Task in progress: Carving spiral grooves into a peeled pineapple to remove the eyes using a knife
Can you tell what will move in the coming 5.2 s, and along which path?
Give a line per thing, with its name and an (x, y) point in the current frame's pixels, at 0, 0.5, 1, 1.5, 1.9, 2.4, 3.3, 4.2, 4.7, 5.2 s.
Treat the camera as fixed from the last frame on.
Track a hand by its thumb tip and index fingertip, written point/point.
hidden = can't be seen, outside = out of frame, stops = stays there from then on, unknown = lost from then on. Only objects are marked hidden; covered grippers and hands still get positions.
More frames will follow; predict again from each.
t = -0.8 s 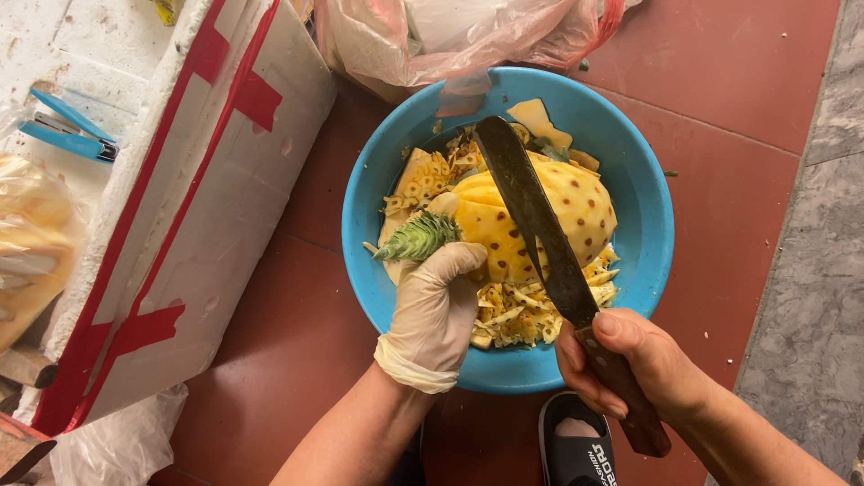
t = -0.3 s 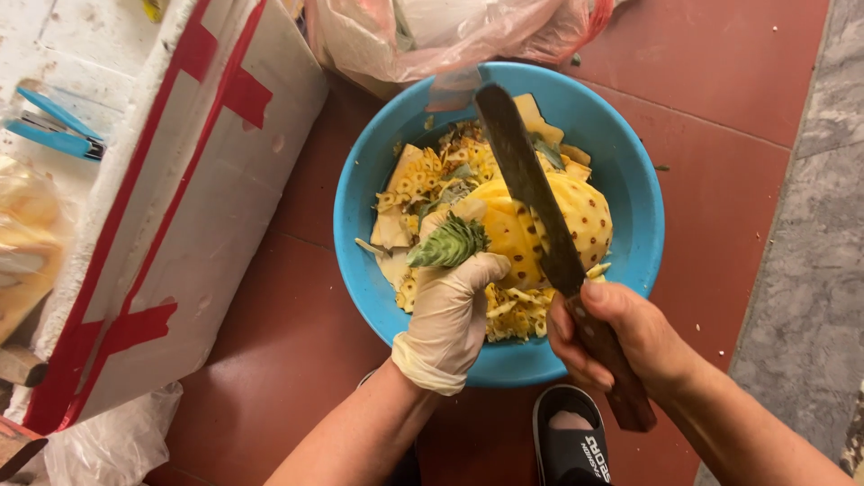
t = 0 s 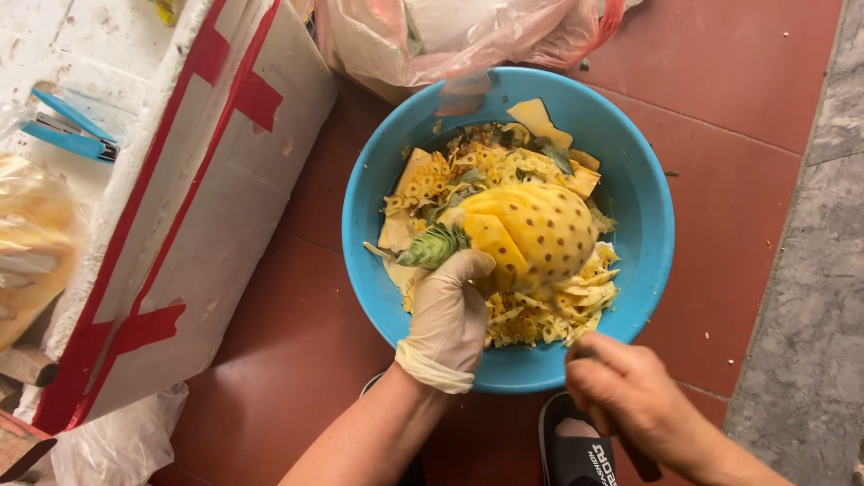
peeled pineapple with green crown: (520, 236) (506, 226) (525, 226) (529, 234) (527, 234) (540, 243) (518, 225) (518, 213) (532, 222) (525, 225)
large knife with wooden handle: (583, 354) (531, 322) (538, 301) (566, 314) (570, 314) (570, 308) (557, 330) (549, 332) (547, 342) (576, 308)
left hand: (490, 261)/(477, 245) (465, 246)/(444, 225) (504, 268)/(481, 220) (498, 264)/(491, 262) (490, 261)/(474, 258) (509, 273)/(495, 261) (459, 259)/(452, 216) (443, 264)/(450, 224) (441, 224)/(473, 202) (452, 258)/(452, 221)
right hand: (568, 366)/(583, 391) (542, 369)/(579, 386) (544, 347)/(572, 373) (584, 366)/(583, 402) (592, 347)/(583, 396) (593, 335)/(580, 383) (568, 379)/(598, 399) (559, 373)/(589, 373) (563, 384)/(575, 375) (602, 353)/(601, 389)

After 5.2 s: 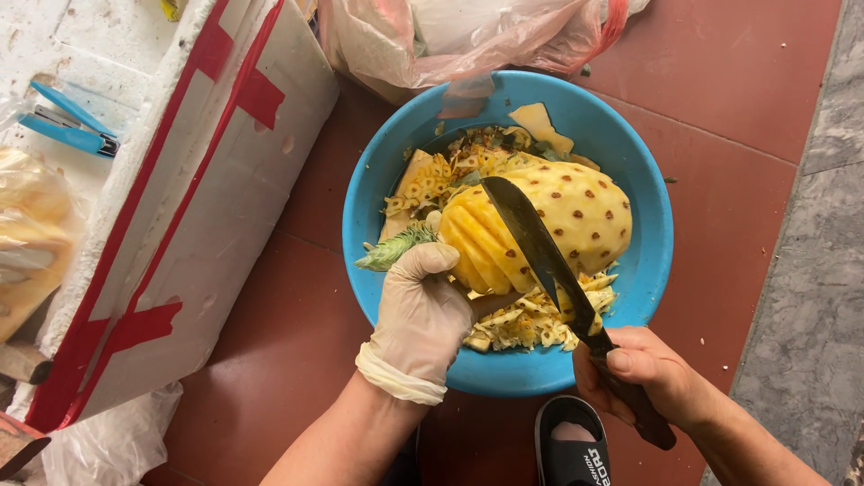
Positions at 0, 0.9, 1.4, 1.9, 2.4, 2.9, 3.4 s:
large knife with wooden handle: (578, 312) (634, 303) (563, 338) (556, 330) (553, 328) (557, 323) (556, 295)
left hand: (455, 260)/(455, 223) (463, 273)/(460, 242) (440, 282)/(434, 282) (462, 283)/(447, 246) (459, 288)/(433, 216) (475, 299)/(456, 230) (499, 297)/(468, 237)
right hand: (603, 357)/(601, 393) (644, 368)/(638, 392) (580, 383)/(594, 387) (571, 376)/(600, 389) (567, 375)/(596, 388) (576, 372)/(609, 387) (571, 348)/(592, 378)

